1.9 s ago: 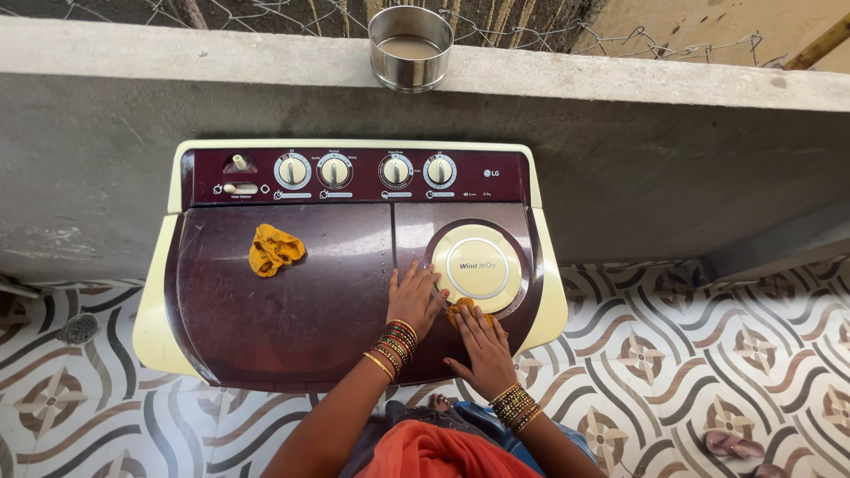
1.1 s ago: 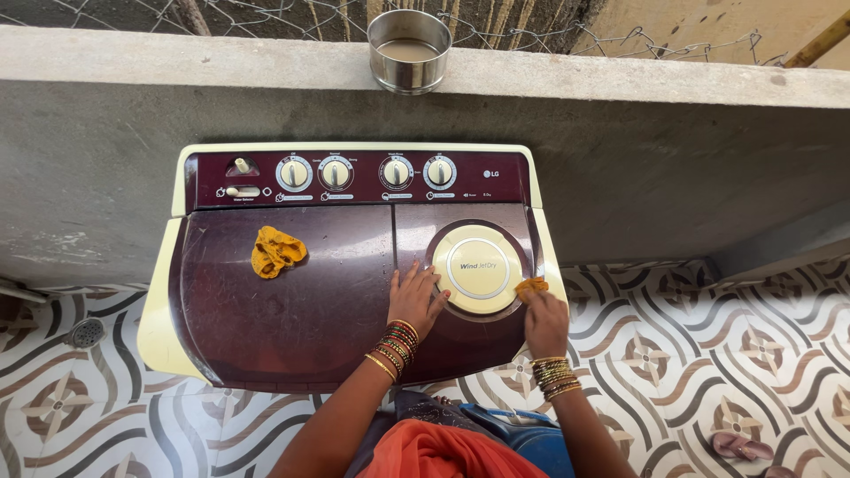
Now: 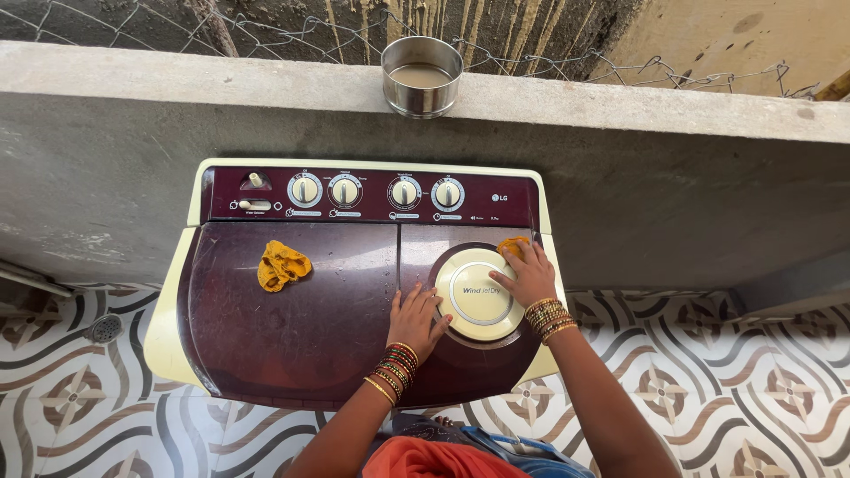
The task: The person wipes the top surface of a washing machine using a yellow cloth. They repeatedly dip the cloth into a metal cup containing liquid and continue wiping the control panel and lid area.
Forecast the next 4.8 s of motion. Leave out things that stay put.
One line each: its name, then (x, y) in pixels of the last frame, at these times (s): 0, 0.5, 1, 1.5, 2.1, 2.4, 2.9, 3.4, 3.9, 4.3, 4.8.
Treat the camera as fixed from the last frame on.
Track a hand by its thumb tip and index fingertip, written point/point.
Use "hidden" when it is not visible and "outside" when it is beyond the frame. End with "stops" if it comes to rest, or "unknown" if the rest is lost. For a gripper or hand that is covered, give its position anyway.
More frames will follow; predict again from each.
small orange-yellow cloth: (514, 250) (531, 288) (481, 237) (476, 239) (472, 247) (469, 251) (477, 315) (515, 340) (450, 312) (483, 337) (513, 333)
left hand: (449, 316)/(437, 300) (453, 315)/(440, 297) (455, 312)/(441, 294) (455, 313)/(443, 294) (437, 301)/(425, 283) (435, 300)/(425, 280) (434, 297)/(423, 282) (437, 298)/(426, 286) (436, 301)/(427, 289) (435, 302)/(427, 291) (438, 308)/(428, 294)
right hand: (490, 274)/(505, 251) (531, 298)/(533, 288) (483, 240)/(483, 234) (482, 242)/(478, 241) (447, 253)/(442, 252) (439, 277)/(433, 273) (459, 336)/(460, 332) (515, 353)/(513, 339) (444, 334)/(442, 314) (482, 355)/(477, 336) (515, 340)/(515, 334)

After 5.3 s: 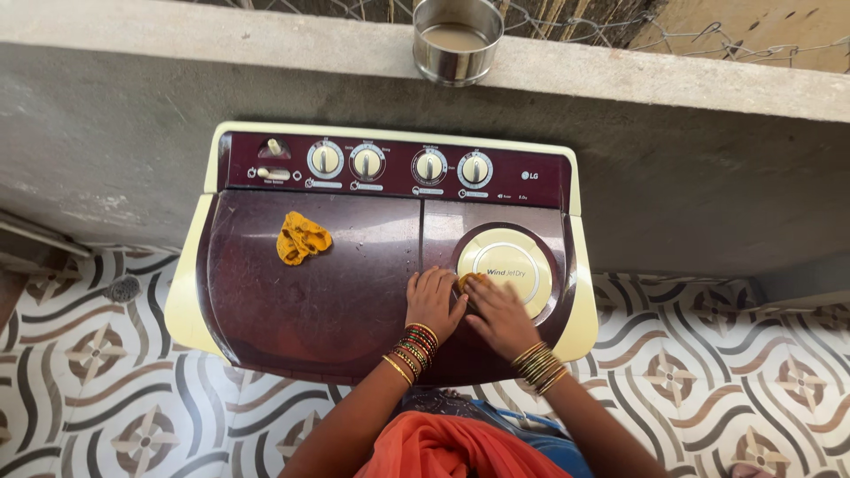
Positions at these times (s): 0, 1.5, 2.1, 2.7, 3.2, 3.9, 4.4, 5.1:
small orange-yellow cloth: (470, 281) (517, 204) (539, 206) (432, 202) (436, 349) (449, 339) (457, 332) (420, 295)
left hand: (463, 296)/(452, 276) (466, 306)/(454, 265) (466, 301)/(456, 263) (447, 276)/(433, 244) (417, 262)/(411, 234) (409, 260)/(419, 249) (415, 262)/(421, 250) (395, 255)/(407, 245)
right hand: (465, 317)/(467, 283) (505, 207)/(506, 209) (536, 211)/(541, 206) (430, 211)/(427, 198) (446, 372)/(425, 359) (447, 250)/(438, 250) (468, 356)/(450, 344) (429, 317)/(415, 301)

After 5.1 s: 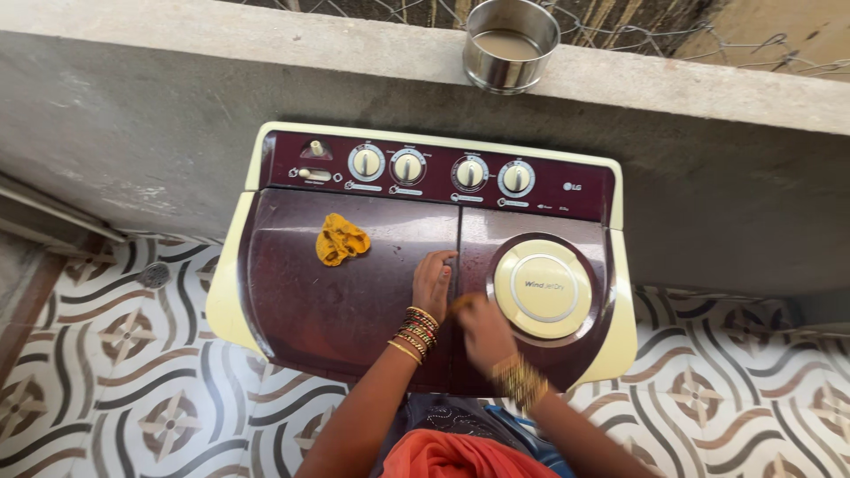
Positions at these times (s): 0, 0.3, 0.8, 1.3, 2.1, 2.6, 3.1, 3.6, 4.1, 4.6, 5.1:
small orange-yellow cloth: (464, 305) (491, 362) (521, 346) (554, 374) (568, 377) (608, 257) (465, 214) (610, 240) (613, 327) (619, 230) (616, 369)
left hand: (446, 266)/(454, 255) (444, 264)/(455, 261) (459, 273)/(457, 270) (469, 289)/(464, 266) (484, 297)/(471, 258) (491, 300)/(477, 259) (493, 295)/(480, 256) stops
right hand: (471, 328)/(458, 311) (495, 385)/(484, 379) (510, 353)/(523, 341) (544, 381)/(551, 367) (561, 393)/(558, 377) (605, 263)/(605, 248) (470, 231)/(463, 224) (609, 247)/(611, 235) (613, 340)/(613, 327) (611, 239)/(613, 229) (610, 384)/(610, 373)

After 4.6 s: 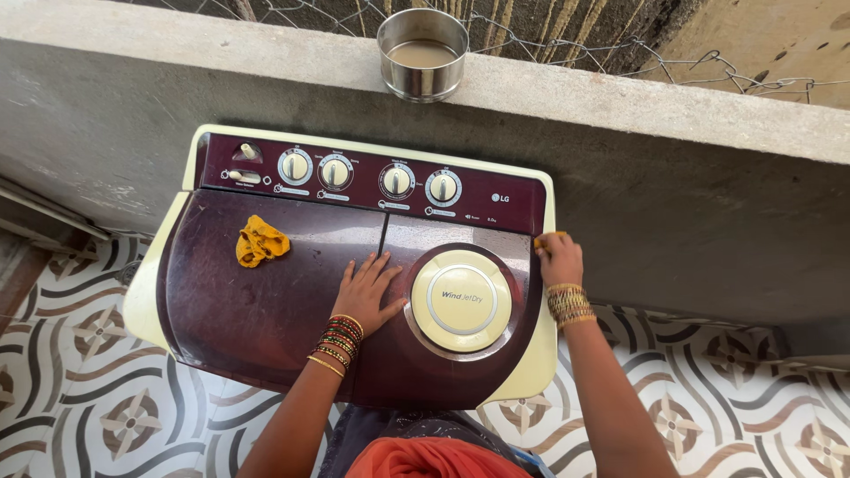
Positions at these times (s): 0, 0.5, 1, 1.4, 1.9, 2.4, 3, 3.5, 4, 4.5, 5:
small orange-yellow cloth: (547, 242) (529, 385) (504, 241) (396, 205) (520, 238) (454, 228) (481, 293) (509, 359) (410, 296) (442, 132) (428, 55)
larger yellow cloth: (260, 242) (260, 242) (260, 242) (260, 242) (260, 242) (260, 242) (260, 242) (260, 242) (260, 234) (279, 236) (280, 235)
left hand: (406, 300)/(397, 265) (407, 300)/(399, 266) (407, 302)/(398, 267) (405, 300)/(396, 267) (404, 297)/(395, 266) (401, 300)/(393, 267) (369, 278)/(366, 259) (347, 283)/(347, 266) (277, 250)/(265, 225) (284, 255)/(279, 238) (278, 253)/(277, 236)
right hand: (540, 250)/(542, 240) (521, 399)/(522, 387) (501, 243)/(503, 234) (387, 226)/(384, 220) (508, 240)/(516, 234) (449, 231)/(453, 221) (377, 322)/(378, 300) (476, 364)/(481, 361) (375, 303)/(377, 291) (409, 121)/(416, 109) (377, 71)/(385, 70)

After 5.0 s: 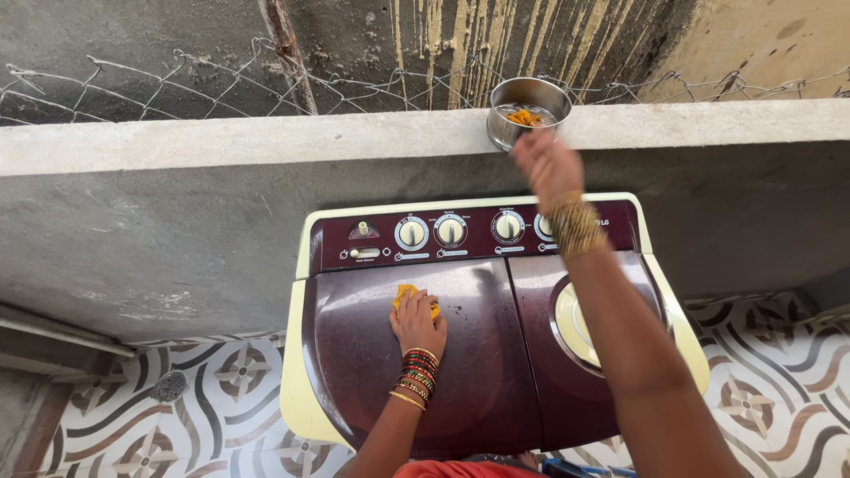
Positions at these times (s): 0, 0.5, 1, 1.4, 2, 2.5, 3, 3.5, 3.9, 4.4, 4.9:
larger yellow cloth: (416, 303) (472, 327) (550, 354) (598, 380) (592, 368) (640, 319) (583, 330) (567, 308) (557, 267) (510, 269) (537, 256)
left hand: (438, 318)/(434, 302) (466, 320)/(464, 304) (553, 346)/(555, 322) (611, 360)/(605, 338) (623, 350)/(613, 348) (559, 334)/(537, 306) (543, 332)/(522, 300) (543, 332)/(522, 298) (539, 329)/(518, 297) (519, 312)/(499, 286) (522, 314)/(519, 310)
right hand: (538, 141)/(538, 140) (542, 353)/(524, 345) (590, 364)/(585, 347) (624, 363)/(615, 354) (631, 368)/(616, 351) (672, 296)/(671, 302) (579, 355)/(573, 320) (564, 335)/(567, 300) (555, 272)/(566, 245) (508, 287)/(513, 255) (523, 278)/(532, 247)

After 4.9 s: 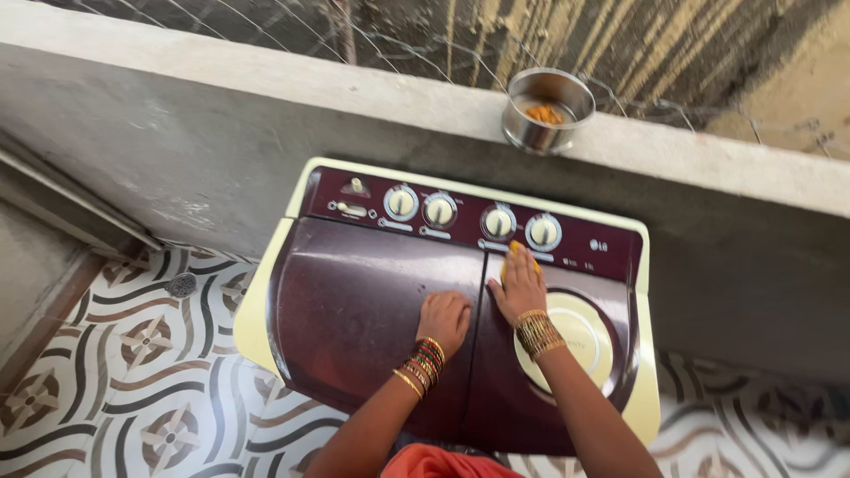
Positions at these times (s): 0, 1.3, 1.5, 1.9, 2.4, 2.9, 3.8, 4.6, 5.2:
larger yellow cloth: (521, 263) (469, 290) (460, 369) (458, 433) (492, 295) (475, 422) (494, 380) outside (550, 461)
left hand: (467, 311)/(466, 306) (434, 306)/(442, 288) (454, 315)/(454, 296) (465, 324)/(466, 301) (456, 315)/(457, 294) (473, 345)/(465, 308) (469, 370)/(472, 340) (546, 448)/(536, 413) (534, 445)/(539, 437)
right hand: (491, 279)/(512, 250) (446, 301)/(464, 268) (433, 396)/(459, 356) (415, 444)/(463, 409) (463, 304)/(493, 276) (449, 447)/(459, 408) (468, 398)/(479, 362) outside/(604, 452) outside/(560, 453)

